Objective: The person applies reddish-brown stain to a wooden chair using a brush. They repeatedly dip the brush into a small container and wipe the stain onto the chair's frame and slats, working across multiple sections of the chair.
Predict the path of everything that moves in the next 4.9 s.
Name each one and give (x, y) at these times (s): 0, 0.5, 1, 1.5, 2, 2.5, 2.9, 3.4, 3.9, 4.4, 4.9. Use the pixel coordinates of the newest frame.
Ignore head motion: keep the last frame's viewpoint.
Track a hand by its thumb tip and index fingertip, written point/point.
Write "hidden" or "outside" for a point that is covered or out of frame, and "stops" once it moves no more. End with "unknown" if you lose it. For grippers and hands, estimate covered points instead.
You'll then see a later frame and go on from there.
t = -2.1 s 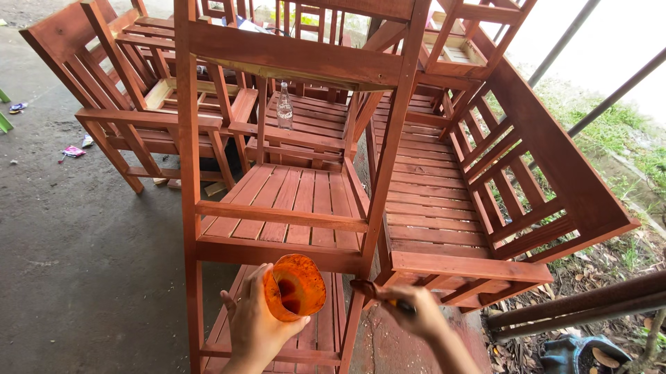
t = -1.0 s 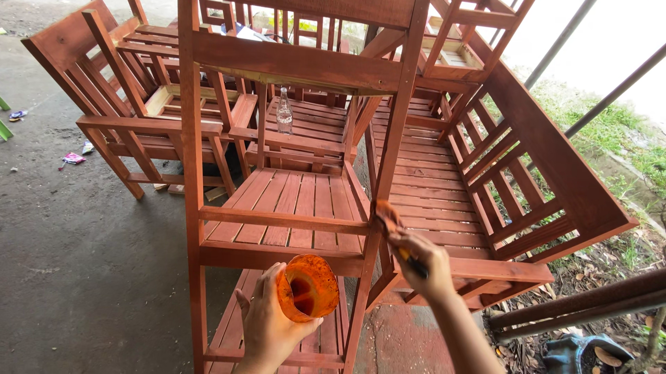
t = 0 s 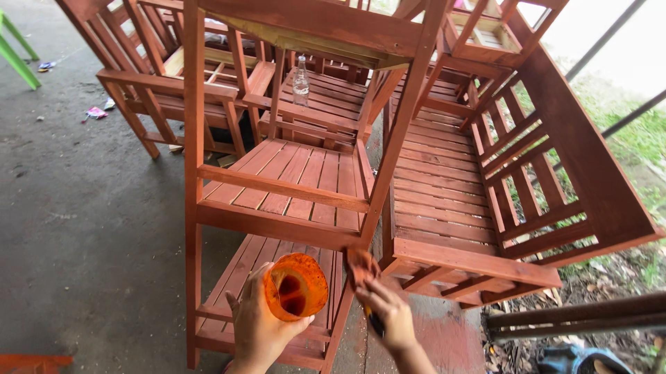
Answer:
orange plastic stain cup: (296, 287) (257, 309) (236, 340) (258, 352) outside outside outside (252, 351) (226, 368) (230, 373) outside
paintbrush with yellow and black handle: (365, 290) (366, 280) (354, 280) (342, 306) (322, 347) outside outside (323, 318) (313, 322) (343, 263) (325, 306)
left hand: (310, 317)/(270, 262) (273, 337)/(229, 285) outside/(209, 299) outside/(228, 316) outside/(239, 344) outside/(233, 347) outside/(236, 344) outside/(226, 326) outside/(197, 346) outside/(201, 346) outside/(204, 356)
right hand: (370, 308)/(359, 292) (368, 292)/(364, 279) (350, 293)/(351, 281) (340, 314)/(339, 305) (319, 350)/(321, 340) outside outside (324, 328)/(321, 313) (319, 339)/(306, 327) (339, 271)/(331, 257) (321, 317)/(315, 309)

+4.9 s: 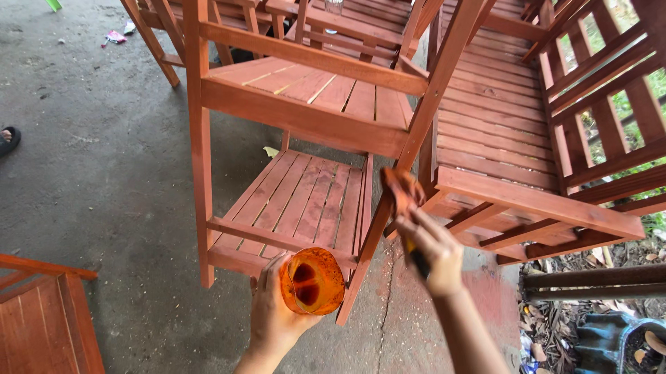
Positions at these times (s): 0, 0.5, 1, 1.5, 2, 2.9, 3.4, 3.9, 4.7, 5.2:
orange plastic stain cup: (312, 282) (304, 298) (304, 307) (296, 330) (296, 343) (285, 357) (283, 358) (282, 358) (272, 361) (268, 360)
paintbrush with yellow and black handle: (409, 218) (368, 303) (372, 308) (371, 309) (361, 322) (351, 322) (350, 337) (333, 335) (345, 317) (339, 327)
left hand: (325, 308)/(289, 257) (313, 327)/(282, 271) (315, 336)/(281, 284) (304, 362)/(276, 304) (304, 373)/(274, 319) outside/(263, 337) outside/(261, 334) outside/(261, 338) outside/(251, 339) outside/(246, 339)
right hand: (403, 230)/(399, 219) (365, 314)/(364, 303) (370, 317)/(374, 307) (373, 319)/(370, 308) (361, 336)/(357, 324) (351, 329)/(350, 318) (350, 345)/(345, 337) (334, 344)/(330, 333) (351, 326)/(346, 317) (342, 336)/(335, 327)

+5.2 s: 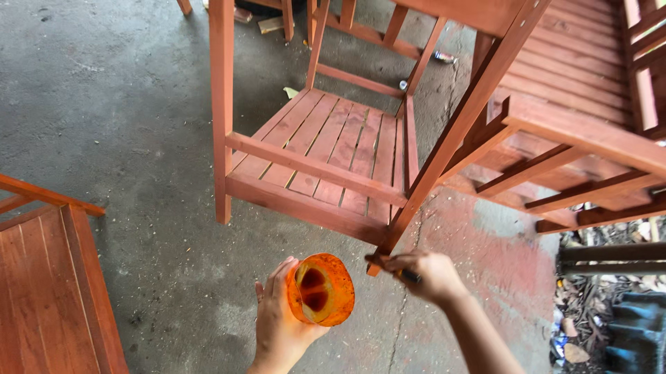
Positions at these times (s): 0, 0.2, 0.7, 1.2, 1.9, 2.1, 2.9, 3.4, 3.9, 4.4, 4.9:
orange plastic stain cup: (319, 290) (323, 285) (329, 286) (321, 295) (333, 279) (311, 274) (308, 187) (319, 142) (308, 127) (298, 123) (306, 125)
paintbrush with yellow and black handle: (392, 266) (437, 209) (477, 158) (422, 238) (430, 307) (385, 284) (382, 226) (434, 135) (428, 131) (414, 131) (444, 129)
left hand: (331, 320)/(295, 264) (338, 315)/(295, 255) (343, 318)/(295, 248) (341, 328)/(282, 258) (344, 300)/(310, 235) (306, 282)/(292, 232) (310, 226)/(279, 139) (325, 176)/(292, 102) (314, 162)/(289, 87) (293, 154)/(287, 87) (300, 153)/(298, 88)
right hand: (396, 276)/(388, 266) (441, 218)/(434, 204) (475, 176)/(467, 161) (419, 240)/(425, 229) (433, 287)/(428, 277) (374, 265)/(383, 266) (371, 230)/(389, 201) (415, 155)/(417, 134) (410, 142)/(422, 132) (404, 144)/(405, 134) (440, 149)/(428, 125)

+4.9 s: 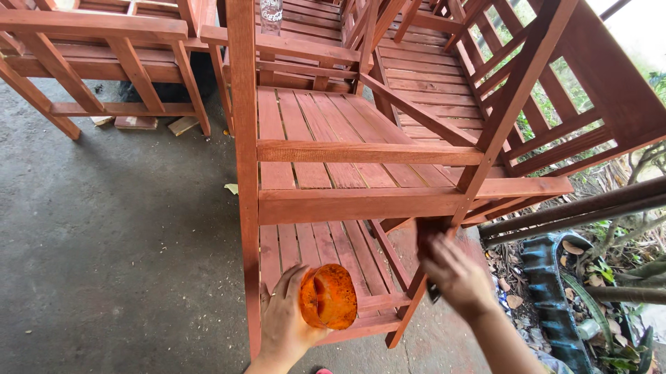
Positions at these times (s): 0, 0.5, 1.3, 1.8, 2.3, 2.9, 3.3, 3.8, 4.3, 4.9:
orange plastic stain cup: (328, 297) (349, 296) (354, 282) (340, 294) (335, 295) (332, 304) (330, 310) (291, 316) (283, 341) (218, 371)
paintbrush with yellow and black handle: (433, 255) (436, 316) (427, 273) (424, 248) (419, 262) (403, 300) (401, 301) (345, 304) (340, 311) (374, 298)
left hand: (333, 325)/(306, 264) (353, 318)/(335, 261) (353, 306)/(338, 254) (340, 320)/(322, 262) (338, 320)/(317, 263) (333, 328)/(312, 271) (330, 337)/(308, 279) (306, 341)/(265, 299) (306, 360)/(253, 327) outside/(183, 368)
right hand: (435, 271)/(419, 254) (433, 320)/(433, 303) (430, 290)/(418, 270) (421, 260)/(415, 247) (422, 275)/(408, 260) (400, 307)/(393, 290) (402, 316)/(395, 298) (342, 304)/(343, 296) (333, 315)/(334, 305) (364, 293)/(367, 287)

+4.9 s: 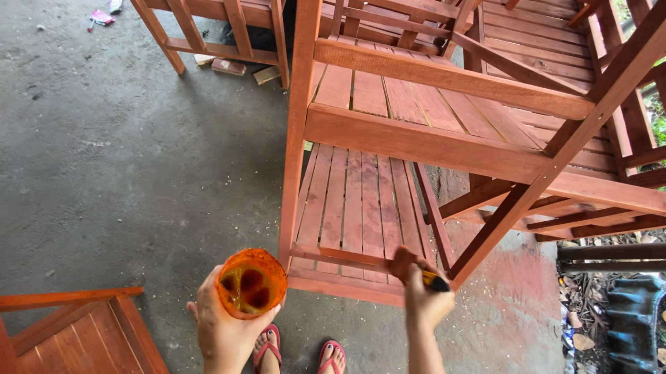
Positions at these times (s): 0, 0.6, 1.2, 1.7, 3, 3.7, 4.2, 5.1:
orange plastic stain cup: (251, 284) (238, 283) (245, 279) (245, 272) (235, 262) stops
paintbrush with yellow and black handle: (418, 272) (350, 256) (350, 254) (346, 180) (335, 200) (334, 217) (326, 248) (318, 256)
left hand: (278, 304)/(222, 269) (262, 306)/(208, 268) (269, 303)/(212, 263) (270, 295)/(210, 255) (262, 286)/(199, 240) (262, 286)/(205, 245) stops
right hand: (409, 264)/(413, 259) (345, 253)/(353, 246) (344, 250)/(352, 244) (358, 179)/(355, 182) (355, 194)/(345, 193) (345, 211)/(342, 217) (326, 235)/(326, 234) (317, 244)/(319, 244)

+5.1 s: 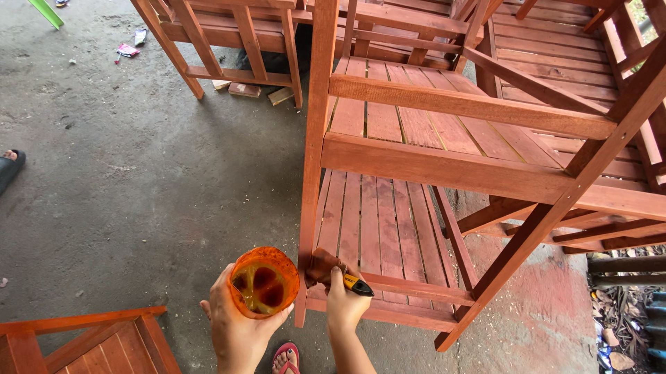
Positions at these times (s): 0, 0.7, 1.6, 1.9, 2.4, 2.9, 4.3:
orange plastic stain cup: (264, 283) (266, 273) (340, 263) (362, 226) (390, 219) (369, 233) (365, 253)
paintbrush with yellow and black handle: (338, 274) (368, 270) (390, 264) (462, 219) (504, 214) (522, 240) (562, 251)
left hand: (289, 306)/(233, 266) (289, 297)/(229, 251) (348, 278)/(312, 230) (375, 256)/(328, 201) (402, 249)/(364, 199) (386, 262)/(345, 208) (385, 279)/(335, 225)
right hand: (337, 263)/(339, 262) (365, 264)/(366, 252) (368, 270)/(367, 249) (457, 219)/(463, 198) (494, 220)/(507, 202) (513, 237)/(529, 230) (554, 248)/(568, 240)

